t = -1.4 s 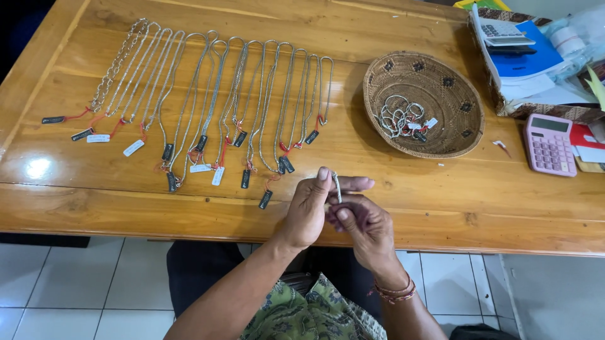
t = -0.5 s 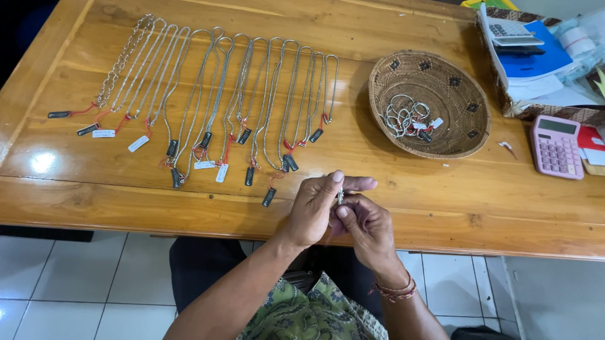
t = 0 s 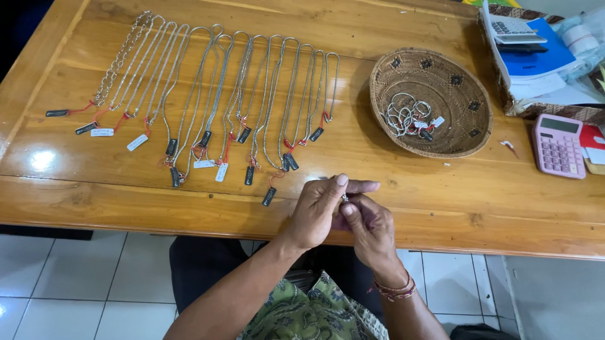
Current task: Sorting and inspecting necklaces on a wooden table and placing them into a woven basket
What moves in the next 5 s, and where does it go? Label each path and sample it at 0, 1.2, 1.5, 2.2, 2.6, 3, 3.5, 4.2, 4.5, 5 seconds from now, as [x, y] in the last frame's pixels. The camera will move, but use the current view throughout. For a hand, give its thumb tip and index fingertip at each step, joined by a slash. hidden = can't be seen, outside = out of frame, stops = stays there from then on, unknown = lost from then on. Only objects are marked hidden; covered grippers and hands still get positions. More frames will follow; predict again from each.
silver chain bracelet: [345, 198] [342, 215] [340, 198] [343, 218] [343, 221] [335, 228] [327, 192] [346, 185] [350, 186] [360, 195]
maroon polishing cloth: [340, 218] [345, 226] [348, 225] [349, 224] [348, 224] [350, 214] [362, 218] [360, 214] [363, 209] [371, 223]
left hand: [347, 179]/[376, 183] [354, 187]/[378, 195] [354, 188]/[379, 192] [349, 189]/[373, 193] [350, 180]/[369, 205] [344, 184]/[354, 224] [322, 174]/[340, 150] [355, 187]/[366, 165] [361, 190]/[373, 168] [370, 204]/[389, 184]
right hand: [341, 204]/[334, 216] [346, 201]/[339, 221] [344, 207]/[341, 220] [351, 206]/[342, 224] [351, 205]/[342, 221] [356, 196]/[342, 218] [364, 214]/[361, 206] [363, 209]/[361, 198] [355, 204]/[354, 204] [360, 220]/[354, 207]

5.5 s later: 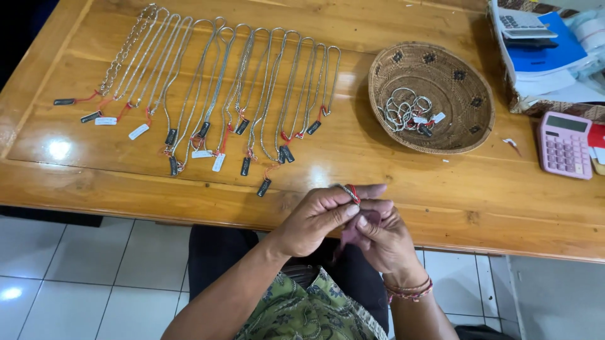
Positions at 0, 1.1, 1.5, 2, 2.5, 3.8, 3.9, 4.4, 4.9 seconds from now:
silver chain bracelet: [352, 195] [344, 188] [340, 186] [330, 184] [324, 187] [327, 187] [328, 188] [331, 191] [334, 206]
maroon polishing cloth: [357, 228] [368, 211] [361, 220] [348, 220] [358, 214] [355, 220] [355, 222] [345, 224] [341, 233]
left hand: [356, 199]/[379, 182] [362, 200]/[379, 187] [344, 188]/[353, 191] [333, 191]/[348, 171] [331, 186]/[332, 157] [335, 197]/[353, 176] [338, 196]/[357, 183] [341, 196]/[357, 200] [335, 188]/[354, 191]
right hand: [357, 219]/[354, 216] [367, 202]/[359, 219] [347, 209]/[350, 210] [341, 210]/[351, 218] [363, 205]/[356, 201] [337, 207]/[338, 208] [336, 209]/[336, 212] [341, 208]/[337, 223] [339, 233]/[337, 230]

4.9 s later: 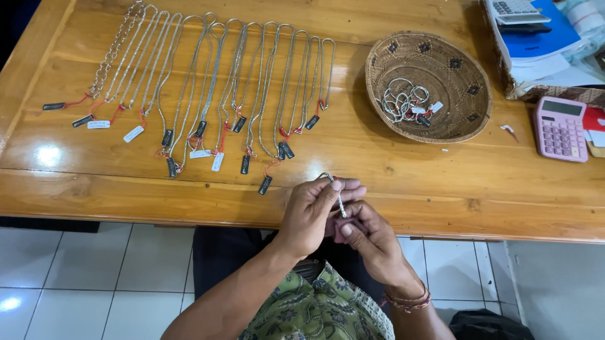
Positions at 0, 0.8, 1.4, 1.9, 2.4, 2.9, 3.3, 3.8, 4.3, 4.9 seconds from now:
silver chain bracelet: [339, 200] [341, 198] [335, 187] [331, 184] [336, 185] [335, 187] [338, 186] [332, 195] [325, 200] [332, 197]
maroon polishing cloth: [347, 228] [341, 218] [348, 217] [345, 223] [338, 227] [357, 215] [350, 219] [342, 228] [355, 227] [360, 231]
left hand: [339, 183]/[358, 185] [337, 183]/[362, 184] [347, 189]/[363, 201] [337, 190]/[329, 200] [345, 191]/[344, 200] [345, 189]/[344, 206] [345, 187]/[346, 197] [342, 190]/[344, 179] [334, 196]/[333, 169] [341, 216]/[340, 175]
right hand: [345, 227]/[342, 225] [344, 207]/[352, 207] [338, 201]/[340, 202] [334, 210]/[336, 208] [336, 210]/[335, 209] [337, 208]/[343, 199] [332, 209]/[330, 208] [337, 212]/[331, 209] [330, 222]/[327, 215] [345, 223]/[345, 224]

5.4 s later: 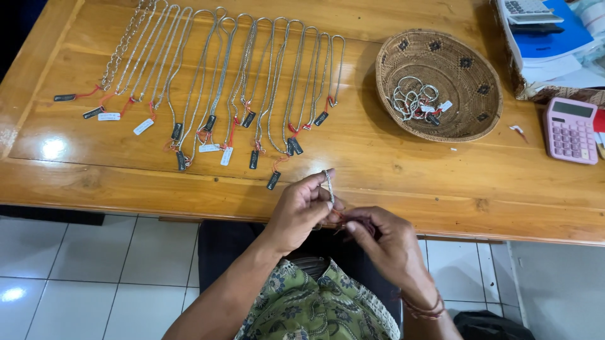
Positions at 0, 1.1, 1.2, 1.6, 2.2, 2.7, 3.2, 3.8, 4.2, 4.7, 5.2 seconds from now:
silver chain bracelet: [331, 194] [346, 191] [344, 191] [354, 198] [350, 212] [359, 215] [350, 205] [357, 199] [363, 199] [362, 198] [357, 189]
maroon polishing cloth: [361, 227] [338, 217] [340, 221] [344, 226] [342, 229] [354, 226] [348, 220] [358, 232] [366, 232] [365, 230] [358, 225]
left hand: [331, 207]/[333, 171] [339, 237]/[353, 188] [339, 236]/[352, 186] [351, 244]/[362, 188] [348, 253]/[362, 183] [356, 257]/[371, 183] [352, 199]/[366, 197] [359, 199]/[375, 189] [365, 197]/[382, 183] [360, 191]/[375, 177] [360, 189]/[375, 177]
right hand: [348, 228]/[345, 215] [350, 207]/[342, 210] [356, 209]/[344, 211] [350, 211]/[344, 228] [350, 215]/[346, 216] [361, 212]/[357, 217] [357, 221]/[348, 221] [374, 222]/[365, 240] [380, 223]/[370, 241] [374, 229]/[360, 243] [363, 229]/[348, 219]

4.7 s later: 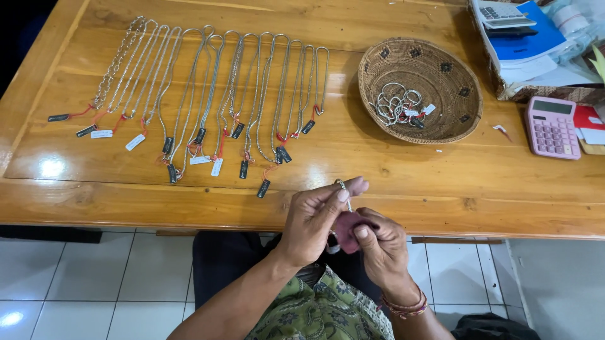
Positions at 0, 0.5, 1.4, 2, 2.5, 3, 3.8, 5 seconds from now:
silver chain bracelet: [346, 200] [342, 192] [346, 201] [340, 200] [336, 192] [336, 195] [329, 196] [327, 191]
maroon polishing cloth: [350, 231] [344, 227] [352, 233] [355, 243] [348, 232] [347, 234] [343, 246] [362, 212]
left hand: [344, 193]/[358, 179] [343, 192]/[358, 180] [345, 185]/[362, 171] [338, 178]/[352, 157] [328, 171]/[351, 153] [317, 163]/[355, 163] [310, 156]/[342, 151] [327, 166]/[352, 157]
right hand: [357, 229]/[347, 245] [349, 231]/[335, 222] [354, 235]/[345, 239] [363, 239]/[351, 234] [347, 236]/[338, 215] [351, 233]/[343, 238] [346, 238]/[339, 247] [371, 190]/[354, 188]

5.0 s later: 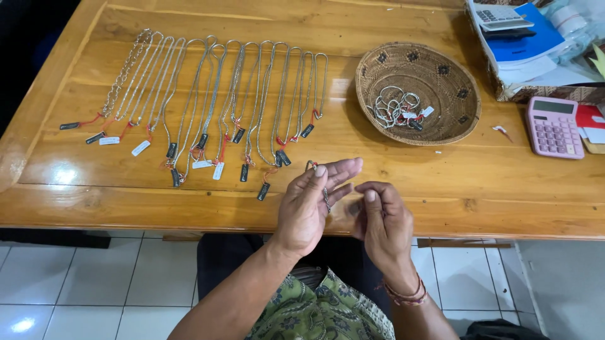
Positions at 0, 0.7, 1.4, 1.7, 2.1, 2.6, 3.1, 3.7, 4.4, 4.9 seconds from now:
silver chain bracelet: [323, 192] [324, 176] [328, 190] [334, 186] [333, 172] [332, 171] [336, 177] [326, 182] [333, 177] [338, 174]
maroon polishing cloth: [359, 212] [348, 194] [341, 220] [340, 210] [345, 207] [334, 214] [342, 217] [332, 214] [355, 199] [361, 197]
left hand: [323, 167]/[347, 158] [338, 175]/[358, 161] [323, 162]/[351, 157] [332, 161]/[357, 148] [353, 180]/[357, 144] [348, 178]/[363, 159] [350, 178]/[370, 174] [340, 168]/[364, 164] [347, 180]/[363, 163] [352, 182]/[370, 194]
right hand: [367, 190]/[351, 188] [352, 197]/[351, 181] [340, 224]/[343, 217] [339, 212]/[340, 203] [339, 213]/[341, 205] [336, 211]/[339, 201] [345, 207]/[354, 198] [336, 213]/[347, 210] [353, 190]/[356, 184] [349, 196]/[352, 190]

